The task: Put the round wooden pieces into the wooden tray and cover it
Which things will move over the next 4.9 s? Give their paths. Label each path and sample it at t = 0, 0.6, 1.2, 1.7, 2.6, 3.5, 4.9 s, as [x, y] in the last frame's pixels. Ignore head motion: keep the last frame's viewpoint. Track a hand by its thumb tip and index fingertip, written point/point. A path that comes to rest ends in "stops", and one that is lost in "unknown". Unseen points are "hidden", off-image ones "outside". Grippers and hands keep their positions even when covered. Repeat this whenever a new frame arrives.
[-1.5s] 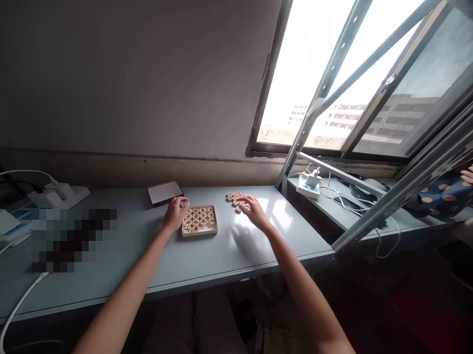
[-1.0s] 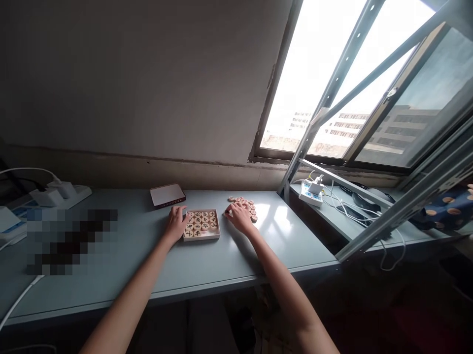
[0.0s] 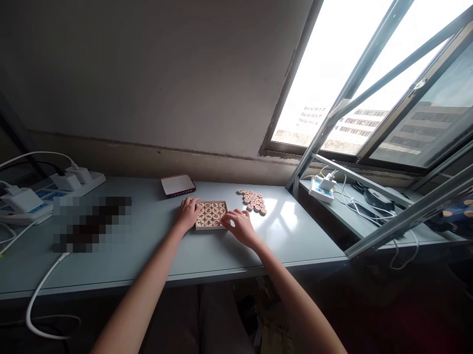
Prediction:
round wooden piece with dark character: hidden [236, 193] [226, 218] [225, 223] stops
left hand: [198, 206]/[200, 200] [199, 205]/[200, 200] [199, 206]/[201, 200] [199, 206]/[200, 200] [198, 204]/[201, 200] [202, 204]/[206, 202] [206, 206]/[210, 202]
right hand: [221, 223]/[221, 225] [237, 194]/[235, 194] [227, 222]/[221, 217] [232, 228]/[221, 223] [242, 210]/[244, 210] [241, 196]/[240, 195] [227, 200]/[226, 193]

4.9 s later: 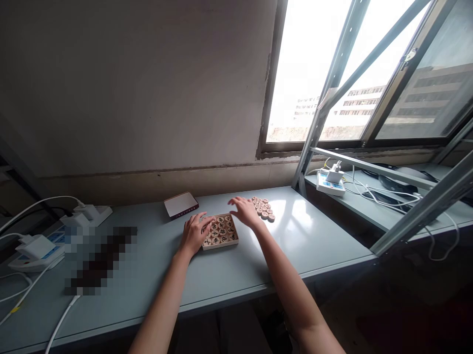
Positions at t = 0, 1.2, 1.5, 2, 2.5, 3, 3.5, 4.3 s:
round wooden piece with red character: hidden hidden hidden [248, 211] [231, 215] stops
left hand: [209, 223]/[214, 217] [210, 224]/[214, 219] [210, 224]/[214, 219] [210, 224]/[215, 219] [210, 224]/[215, 218] [210, 223]/[213, 217] [209, 223]/[209, 213] [201, 217]/[202, 212]
right hand: [231, 213]/[229, 205] [218, 219]/[220, 216] [219, 220]/[221, 216] [249, 208]/[252, 210] [229, 218]/[231, 214] [228, 219]/[227, 214] [247, 210]/[249, 202] [206, 229]/[202, 224]

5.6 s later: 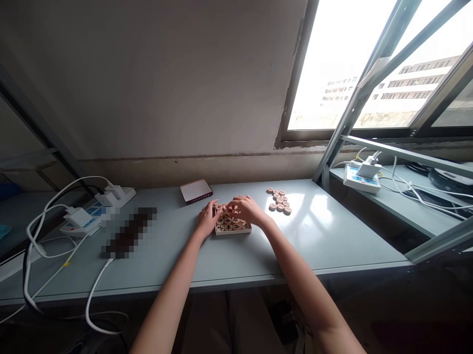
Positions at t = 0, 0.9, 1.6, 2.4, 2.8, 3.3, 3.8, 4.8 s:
left hand: [220, 211]/[218, 201] [219, 210]/[218, 202] [219, 210]/[218, 202] [218, 211]/[218, 203] [218, 211]/[218, 202] [214, 205]/[212, 202] [218, 209]/[212, 225] [218, 216]/[214, 225]
right hand: [230, 214]/[227, 210] [268, 206]/[264, 205] [267, 205]/[264, 199] [248, 211]/[250, 208] [248, 209]/[250, 204] [277, 218]/[274, 215] [220, 220]/[218, 213] [238, 219]/[235, 213]

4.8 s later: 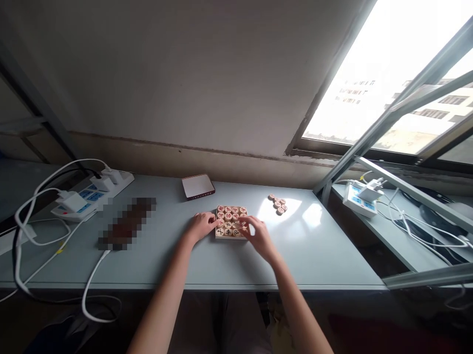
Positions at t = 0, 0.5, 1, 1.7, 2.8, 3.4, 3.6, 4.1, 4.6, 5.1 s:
round wooden piece with red character: [242, 221] [229, 222] stops
round wooden piece with red character: hidden hidden hidden [284, 215] [237, 224] stops
round wooden piece with red character: hidden hidden hidden hidden [286, 208] [265, 218] [249, 224] [245, 223] stops
right hand: [240, 228]/[238, 220] [232, 226]/[227, 221] [232, 226]/[228, 216] [283, 216]/[282, 210] [252, 218]/[249, 213] [265, 221]/[265, 216] [247, 226]/[247, 222] [254, 218]/[253, 212] [270, 206]/[267, 199] [265, 224]/[262, 218]

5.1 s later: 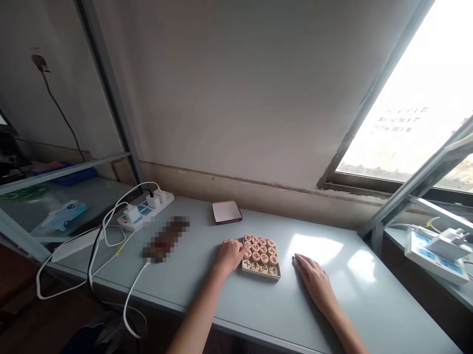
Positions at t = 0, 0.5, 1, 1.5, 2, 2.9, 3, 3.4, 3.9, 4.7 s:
round wooden piece with red character: hidden [306, 269] [306, 269] [278, 265] [259, 265] stops
round wooden piece with red character: hidden [317, 280] [317, 280] [317, 280] [317, 280] [318, 282] [319, 282] [277, 269] [268, 268] [268, 267]
round wooden piece with red character: hidden [315, 271] [315, 271] [315, 271] [315, 271] [315, 271] [315, 271] [315, 271] [315, 271] [281, 268]
left hand: [250, 244]/[243, 255] [249, 245]/[237, 262] [251, 253]/[238, 263] [250, 255]/[240, 263] [251, 252]/[242, 261] [251, 257]/[242, 262] [251, 255]/[241, 262] [250, 254]/[240, 261] [250, 254]/[240, 262] [237, 233]/[236, 232]
right hand: [298, 264]/[294, 256] [254, 263]/[251, 255] [267, 263]/[263, 255] [278, 268]/[277, 261] [261, 268]/[258, 261] [318, 284]/[313, 278] [320, 285]/[314, 279] [273, 271]/[272, 263] [268, 271]/[264, 268] [280, 272]/[280, 262]

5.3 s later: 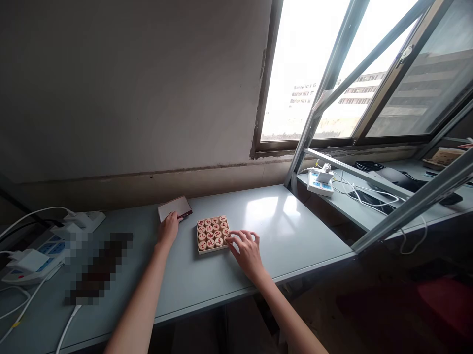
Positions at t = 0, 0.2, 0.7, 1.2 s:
cardboard box lid: [174, 209] [179, 205] [214, 230] [210, 233]
left hand: [181, 217]/[181, 218] [175, 209]/[174, 211] [200, 224]/[198, 217] [201, 229]/[197, 220]
right hand: [230, 243]/[228, 244] [233, 234]/[231, 225] [225, 228]/[227, 214] [219, 230]/[218, 218]

